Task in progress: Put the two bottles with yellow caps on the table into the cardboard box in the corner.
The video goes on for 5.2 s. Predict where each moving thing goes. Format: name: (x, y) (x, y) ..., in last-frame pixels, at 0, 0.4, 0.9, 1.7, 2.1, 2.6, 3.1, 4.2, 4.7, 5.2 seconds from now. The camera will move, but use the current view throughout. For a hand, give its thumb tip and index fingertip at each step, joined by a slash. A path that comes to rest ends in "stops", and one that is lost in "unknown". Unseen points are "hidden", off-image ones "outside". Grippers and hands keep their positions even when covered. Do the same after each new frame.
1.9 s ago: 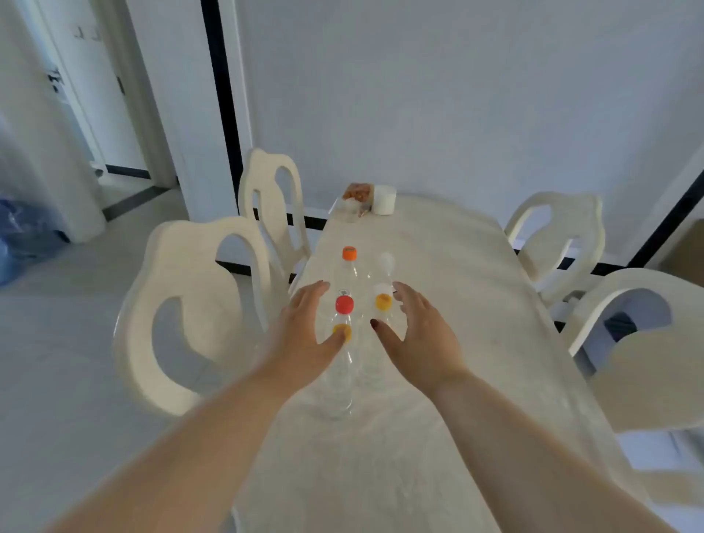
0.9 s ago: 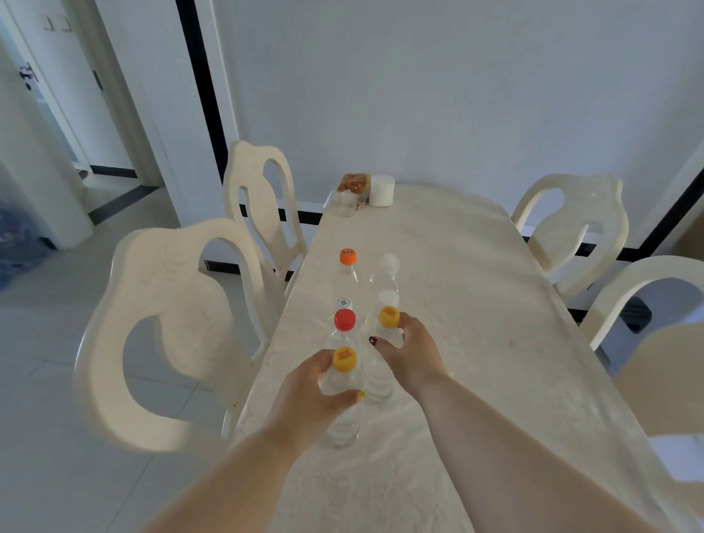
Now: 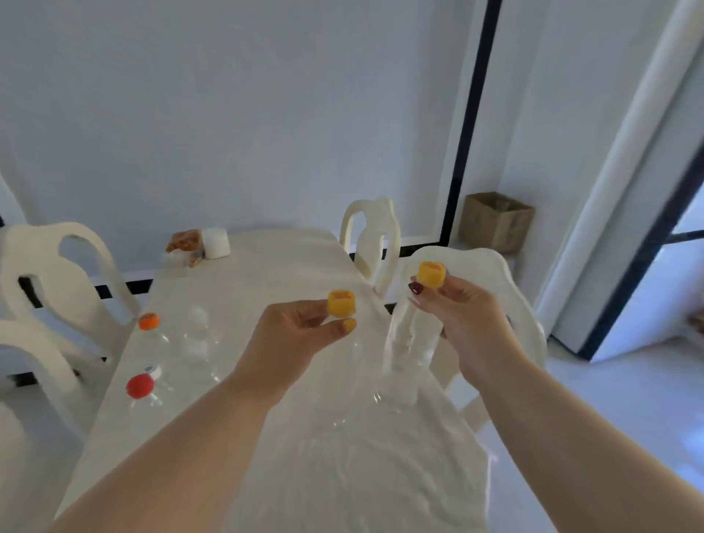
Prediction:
clear bottle with yellow cap: (336, 365) (651, 307) outside (603, 167) (558, 159) (517, 163) (491, 195) (483, 206) stops
clear bottle with yellow cap: (411, 339) (689, 316) outside (623, 173) (569, 165) (523, 170) (499, 201) (490, 209) (495, 195) (495, 195)
left hand: (351, 328)/(354, 308) (635, 259)/(624, 253) outside (596, 154)/(590, 153) (555, 148)/(552, 147) (515, 158)/(513, 156) (490, 194)/(489, 191) (479, 204)/(476, 200) (490, 178)/(483, 173) (502, 152)/(494, 142)
right hand: (408, 286)/(407, 281) (681, 257)/(675, 261) outside (619, 152)/(617, 154) (567, 149)/(568, 153) (520, 158)/(520, 159) (497, 194)/(496, 193) (490, 202)/(489, 200) (498, 180)/(498, 177) (521, 152)/(520, 143)

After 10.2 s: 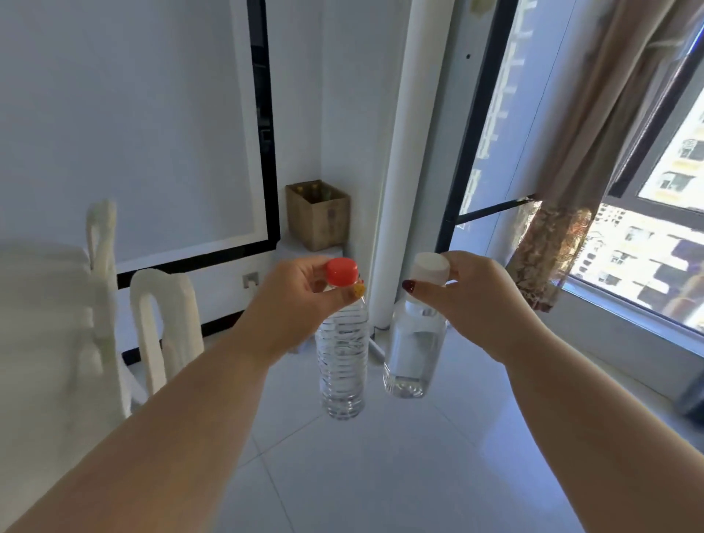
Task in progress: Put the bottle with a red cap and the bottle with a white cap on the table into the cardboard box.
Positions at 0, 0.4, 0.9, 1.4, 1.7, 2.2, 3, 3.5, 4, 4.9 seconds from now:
ribbed bottle with red cap: (342, 344) (363, 232) (344, 178) (317, 147) (311, 157) (309, 184) (309, 199) stops
clear bottle with white cap: (417, 331) (402, 229) (368, 177) (336, 149) (324, 160) (319, 190) (323, 208) stops
left hand: (364, 288)/(359, 272) (378, 201)/(376, 195) (348, 162)/(346, 158) (321, 136)/(319, 133) (314, 148)/(311, 146) (312, 183)/(311, 177) (308, 200)/(307, 199) stops
right hand: (406, 281)/(418, 273) (396, 201)/(404, 198) (362, 159)/(366, 157) (333, 135)/(336, 134) (322, 152)/(323, 149) (317, 186)/(317, 183) (324, 203)/(321, 201) stops

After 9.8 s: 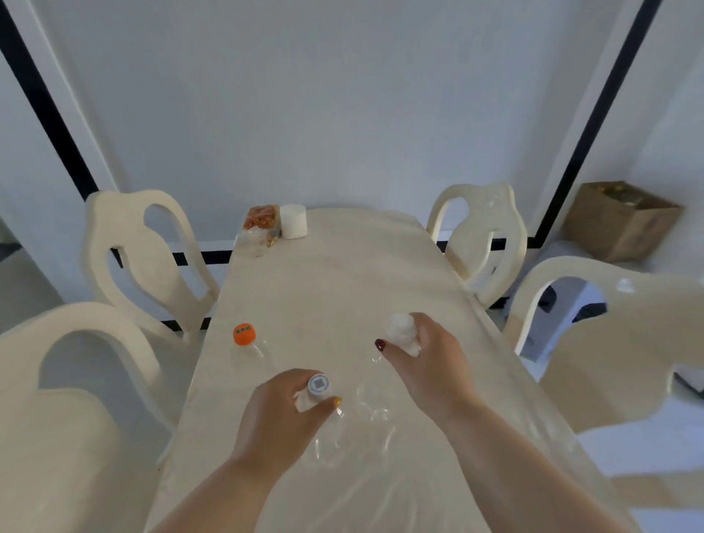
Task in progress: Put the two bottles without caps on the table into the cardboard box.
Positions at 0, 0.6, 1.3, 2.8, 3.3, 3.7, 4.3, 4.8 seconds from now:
small clear bottle: (324, 423) outside outside (695, 152) (641, 195) (627, 216) (626, 223) (628, 224)
wide-necked clear bottle: (386, 374) outside outside outside (654, 195) (644, 217) stops
left hand: (334, 404)/(327, 387) outside outside (701, 144)/(703, 139) (648, 188)/(645, 183) (628, 210)/(626, 209) (624, 213)/(621, 215) (625, 215)/(621, 217)
right hand: (382, 338)/(396, 330) outside outside outside (655, 180)/(660, 182) (647, 202)/(650, 204) (646, 210)/(649, 208) (650, 213)/(648, 215)

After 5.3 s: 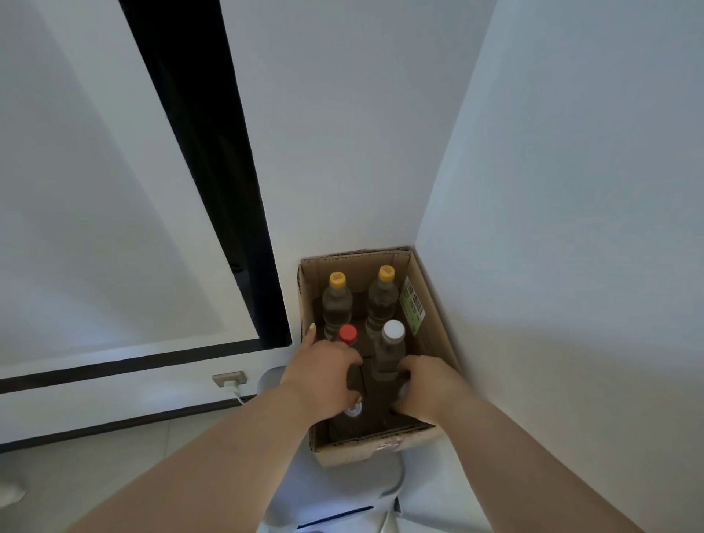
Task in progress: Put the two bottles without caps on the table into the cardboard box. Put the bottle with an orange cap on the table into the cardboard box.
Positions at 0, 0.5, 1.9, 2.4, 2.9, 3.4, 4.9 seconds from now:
small clear bottle: (350, 415) (326, 478) hidden hidden hidden hidden hidden
wide-necked clear bottle: (401, 396) (404, 424) (404, 424) hidden hidden hidden hidden
left hand: (360, 388)/(365, 374) (325, 478)/(316, 388) unknown
right hand: (393, 400)/(389, 383) (399, 443)/(417, 386) unknown

